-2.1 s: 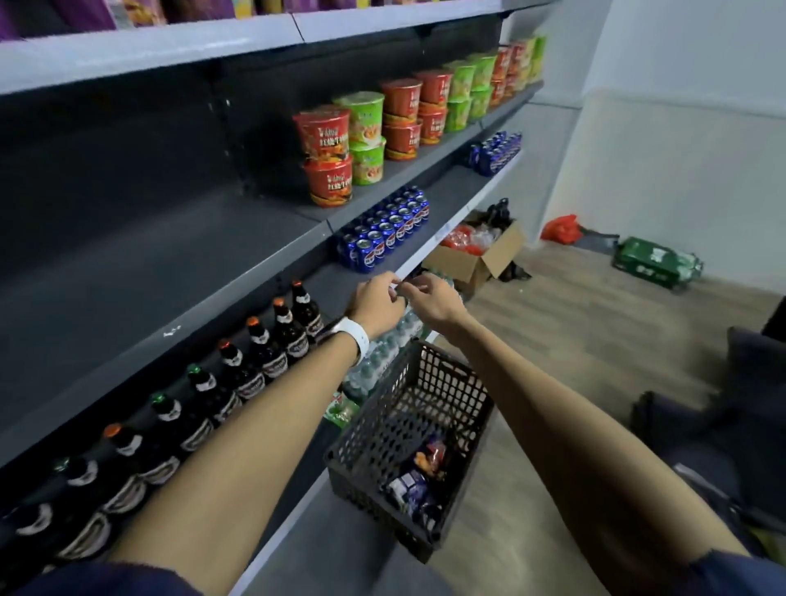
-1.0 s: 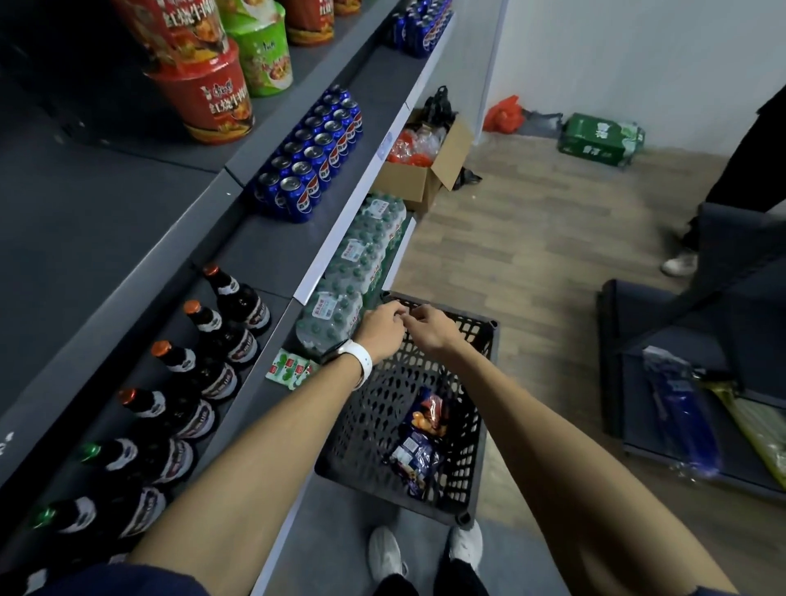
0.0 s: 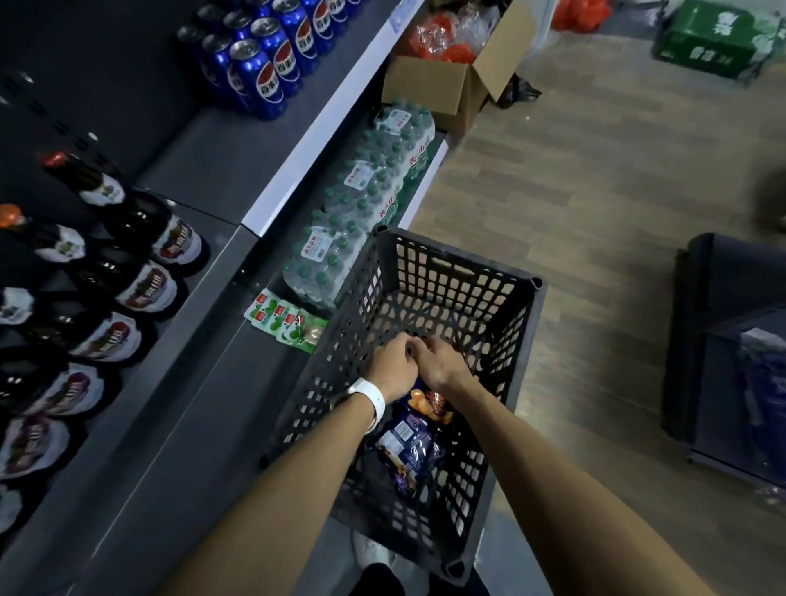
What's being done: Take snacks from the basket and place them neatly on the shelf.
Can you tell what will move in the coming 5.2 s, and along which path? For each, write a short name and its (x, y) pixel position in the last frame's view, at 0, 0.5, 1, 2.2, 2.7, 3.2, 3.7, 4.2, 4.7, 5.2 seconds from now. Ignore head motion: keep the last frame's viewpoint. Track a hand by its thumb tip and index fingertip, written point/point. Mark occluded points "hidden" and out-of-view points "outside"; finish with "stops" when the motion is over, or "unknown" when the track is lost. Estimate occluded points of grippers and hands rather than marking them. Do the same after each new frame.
blue and orange snack bag: (430, 403) (430, 403) (430, 382) (385, 385) (382, 362) (389, 337) (394, 368) (407, 361) (374, 334) (345, 267)
blue and orange snack bag: (409, 449) (409, 449) (409, 449) (409, 449) (397, 420) (425, 377) (443, 354) (443, 363) hidden hidden
left hand: (406, 356)/(415, 349) (413, 374)/(412, 366) (417, 399)/(413, 401) (379, 381)/(367, 372) (373, 361)/(362, 347) (379, 333)/(368, 323) (383, 364)/(385, 360) (394, 344)/(387, 338) (362, 318)/(363, 321) (338, 272)/(335, 268)
right hand: (415, 335)/(418, 347) (431, 358)/(438, 368) (421, 391)/(434, 387) (426, 439)/(429, 433) (405, 439)/(404, 413) (443, 372)/(440, 366) (467, 350)/(463, 344) (453, 343)/(445, 349) (371, 313)/(379, 332) (364, 260)/(378, 279)

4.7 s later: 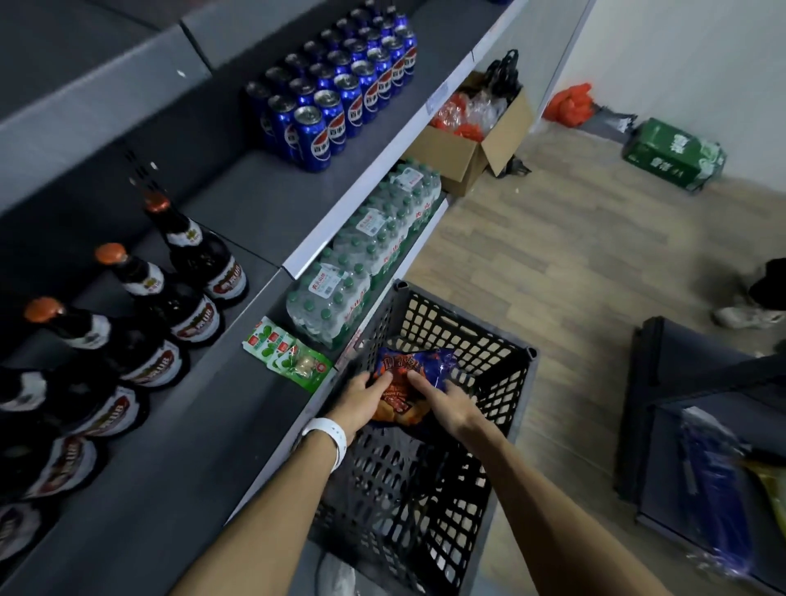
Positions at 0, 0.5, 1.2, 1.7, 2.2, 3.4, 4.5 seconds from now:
blue and orange snack bag: (404, 390) (409, 339) (411, 256) (275, 226) hidden hidden hidden
left hand: (391, 371)/(387, 372) (399, 341)/(389, 333) (389, 265)/(371, 245) (235, 235)/(199, 205) unknown
right hand: (405, 371)/(404, 386) (419, 332)/(424, 347) (433, 254)/(435, 256) (340, 217)/(352, 203) unknown

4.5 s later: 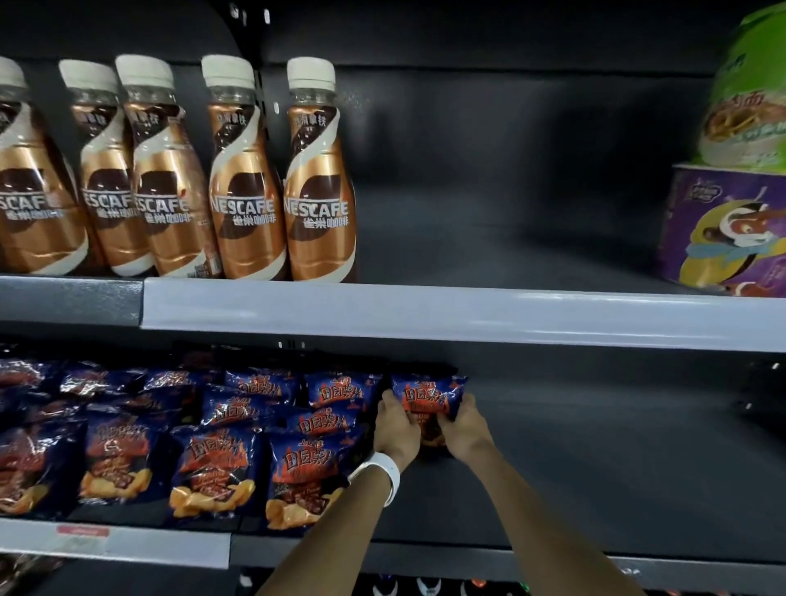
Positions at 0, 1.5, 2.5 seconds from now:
blue and orange snack bag: (426, 407) (428, 420) (416, 420)
left hand: (405, 414)/(400, 402) (422, 455)/(412, 415) (409, 464)/(405, 431)
right hand: (442, 414)/(450, 405) (444, 433)/(455, 432) (429, 446)/(442, 440)

